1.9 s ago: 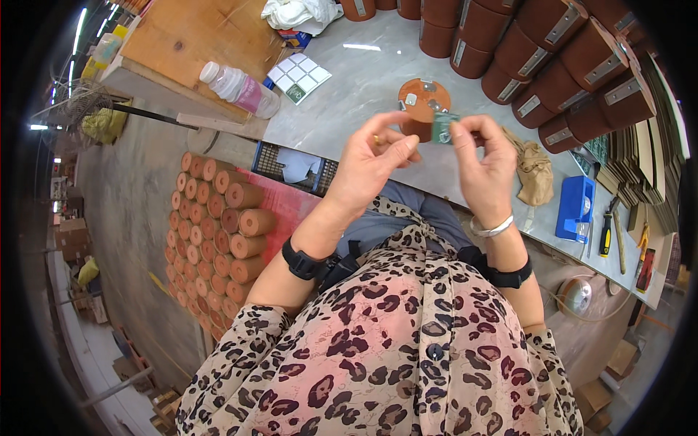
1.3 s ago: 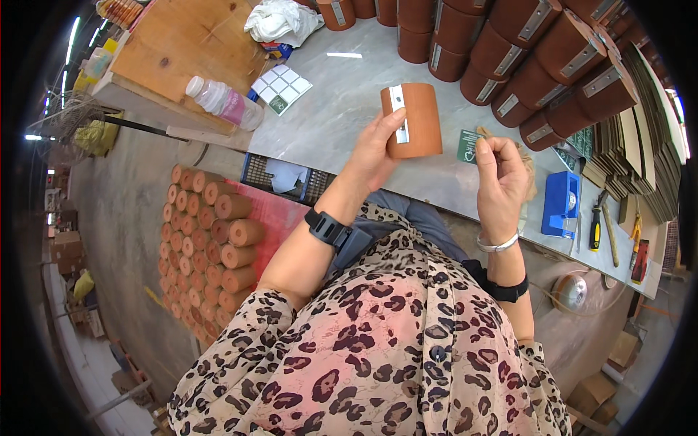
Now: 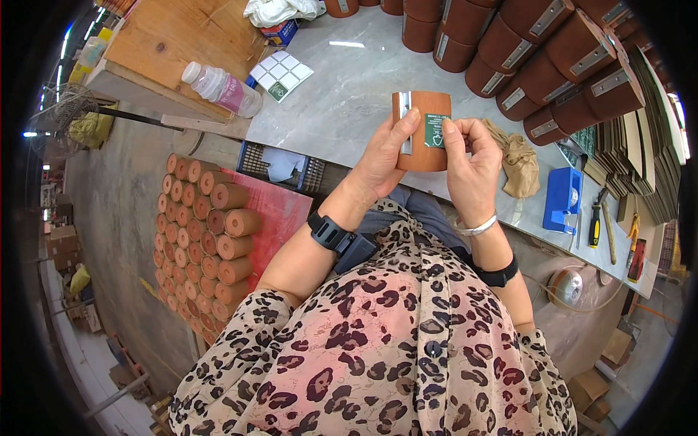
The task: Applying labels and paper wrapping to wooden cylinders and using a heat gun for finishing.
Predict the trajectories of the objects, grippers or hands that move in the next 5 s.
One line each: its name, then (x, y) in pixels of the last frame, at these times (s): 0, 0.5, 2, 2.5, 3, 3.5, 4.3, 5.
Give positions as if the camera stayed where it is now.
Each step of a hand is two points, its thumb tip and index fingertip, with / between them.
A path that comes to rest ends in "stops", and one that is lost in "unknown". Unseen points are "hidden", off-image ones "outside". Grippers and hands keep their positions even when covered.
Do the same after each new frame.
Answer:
terracotta cylinder with metal strips: (421, 131) (421, 129) (354, 152) (329, 163) (343, 161) (355, 150) (389, 120) (389, 125)
green label sticker: (436, 131) (438, 128) (345, 141) (320, 155) (329, 165) (354, 148) hidden hidden
brown cardboard wrapping strip: hidden hidden (646, 140) (640, 129) hidden (391, 130) (399, 153) (398, 158)
left hand: (409, 107)/(429, 108) (425, 124)/(435, 114) (341, 145)/(363, 140) (310, 160)/(335, 146) (320, 176)/(353, 127) (346, 150)/(369, 140) (391, 146)/(379, 97) (392, 128)/(381, 99)
right hand: (447, 124)/(446, 133) (444, 126)/(450, 136) (626, 154)/(638, 159) (625, 133)/(639, 155) (647, 155)/(661, 164) (424, 209)/(422, 164) (432, 202)/(417, 172) (433, 202)/(417, 171)

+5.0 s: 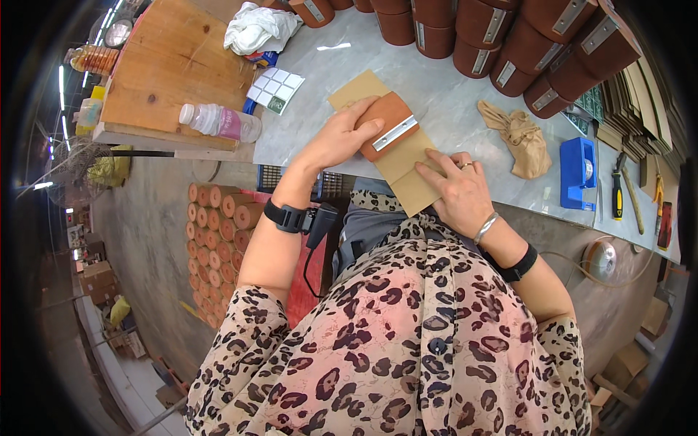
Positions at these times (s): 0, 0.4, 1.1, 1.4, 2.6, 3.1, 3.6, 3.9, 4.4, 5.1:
terracotta cylinder with metal strips: (386, 125) (383, 125) (387, 122) (377, 108) hidden hidden hidden hidden hidden hidden
brown cardboard wrapping strip: (399, 158) (399, 158) (389, 155) (378, 126) (383, 121) (379, 116) (376, 116) (398, 99) (405, 114) (429, 137)
left hand: (388, 129)/(375, 100) (387, 126)/(382, 101) (376, 110)/(379, 98) (375, 104)/(385, 98) (381, 119)/(384, 111) (385, 112)/(393, 114) (364, 101)/(368, 103) (373, 115)/(382, 119) (407, 110)/(408, 108) (438, 144)/(421, 103)
right hand: (444, 195)/(423, 167) (444, 196)/(424, 168) (427, 158)/(424, 150) (394, 112)/(393, 102) (400, 101)/(399, 88) (396, 111)/(397, 86) (392, 142)/(379, 95) (374, 88)/(399, 85) (396, 75)/(400, 95) (442, 98)/(428, 96)

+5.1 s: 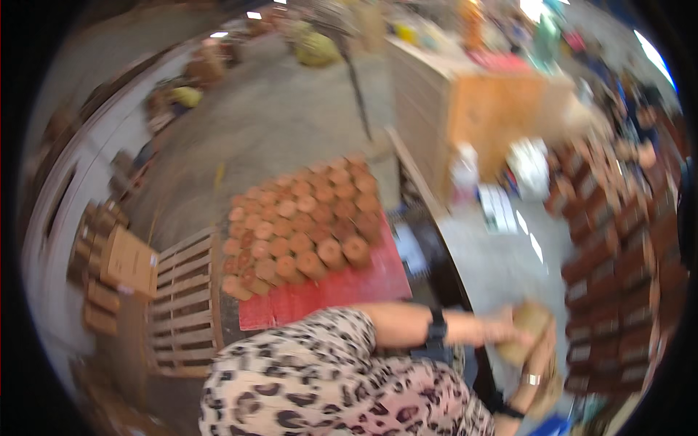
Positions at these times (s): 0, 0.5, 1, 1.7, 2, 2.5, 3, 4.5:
terracotta cylinder with metal strips: hidden (520, 320) (519, 327) (558, 330) (521, 348) (521, 349) (581, 374) hidden
brown cardboard wrapping strip: (525, 332) (508, 334) (506, 342) (539, 349) (507, 361) (505, 362) (562, 385) (558, 424)
left hand: (531, 342)/(539, 313) (510, 339)/(523, 305) (508, 340)/(525, 307) (535, 343)/(558, 315) (511, 370)/(540, 334) (498, 370)/(531, 335) (549, 398)/(569, 380) outside/(568, 422)
right hand: (547, 321)/(540, 311) (498, 329)/(534, 314) (503, 338)/(533, 320) (526, 364)/(545, 349) (501, 369)/(540, 352) (498, 365)/(536, 353) outside outside

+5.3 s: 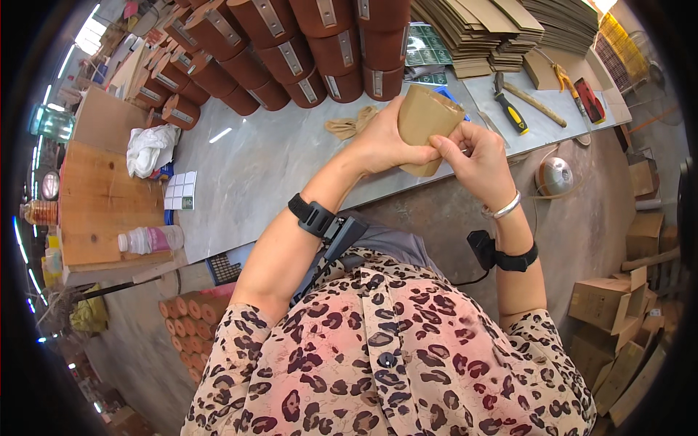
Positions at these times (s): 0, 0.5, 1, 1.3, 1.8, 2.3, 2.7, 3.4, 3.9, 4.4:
terracotta cylinder with metal strips: hidden hidden (276, 192) (235, 309) (235, 315) (225, 302) stops
brown cardboard wrapping strip: (428, 129) (390, 159) (292, 214) (220, 289) (229, 319) (234, 300) stops
piece of clear tape: (435, 142) (401, 158) (277, 225) (235, 250) hidden hidden hidden hidden hidden hidden
left hand: (438, 153)/(427, 106) (396, 170)/(403, 124) (307, 216)/(317, 153) (223, 261)/(245, 230) (240, 305)/(246, 288) (247, 298)/(241, 284) (255, 288)/(260, 277) (222, 299)/(211, 306) (194, 295)/(186, 302) (197, 251)/(202, 251)
right hand: (435, 140)/(452, 150) (400, 163)/(417, 131) (344, 204)/(346, 163) (320, 203)/(306, 185) (315, 196)/(310, 187) (318, 194)/(315, 188) (321, 199)/(317, 193) (321, 189)/(317, 182) (322, 187)/(318, 180) (325, 193)/(321, 188)

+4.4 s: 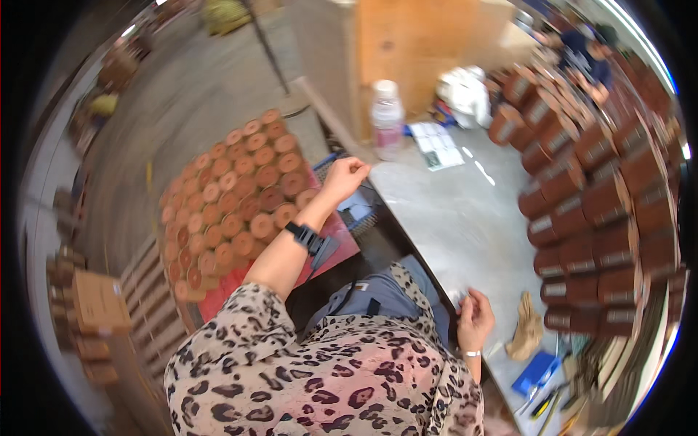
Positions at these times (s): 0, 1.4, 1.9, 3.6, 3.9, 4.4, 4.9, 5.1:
yellow air gun with metal nozzle: hidden hidden hidden (326, 256) (317, 243) (291, 253) (267, 302) (261, 313)
left hand: (361, 167)/(359, 171) (422, 222)/(424, 211) (439, 231)/(444, 216) (334, 260)/(360, 256) (334, 259)/(364, 263) (332, 259)/(360, 267) (329, 262)/(349, 266) (325, 265)/(347, 269)
right hand: (466, 296)/(467, 288) (594, 314)/(604, 310) (584, 331)/(596, 324) (369, 275)/(352, 247) (365, 262)/(345, 231) (345, 271)/(322, 243) (323, 309)/(296, 291) (320, 313)/(289, 298)

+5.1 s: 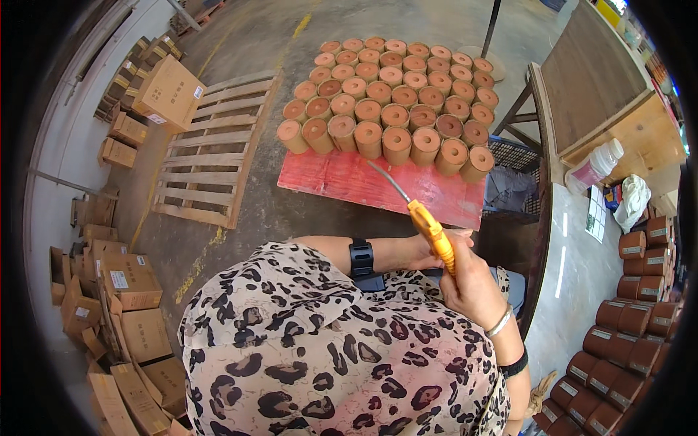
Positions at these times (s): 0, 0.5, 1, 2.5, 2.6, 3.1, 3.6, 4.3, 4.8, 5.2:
yellow air gun with metal nozzle: (430, 229) (467, 212) (455, 256) (587, 325) (570, 336) (459, 412) (452, 390) outside hidden hidden
left hand: (466, 230)/(470, 247) (460, 227)/(464, 243) (411, 230)/(406, 223) (399, 221)/(397, 220) (400, 220)/(398, 221) (475, 297)/(504, 287) (480, 286)/(504, 284) (480, 269)/(505, 272) (474, 289)/(502, 285) (643, 211)/(651, 206)
right hand: (453, 270)/(446, 235) (471, 261)/(475, 224) (466, 286)/(471, 269) (572, 346)/(575, 346) (554, 356)/(562, 354) (445, 416)/(447, 421) (437, 399)/(444, 399) outside outside outside

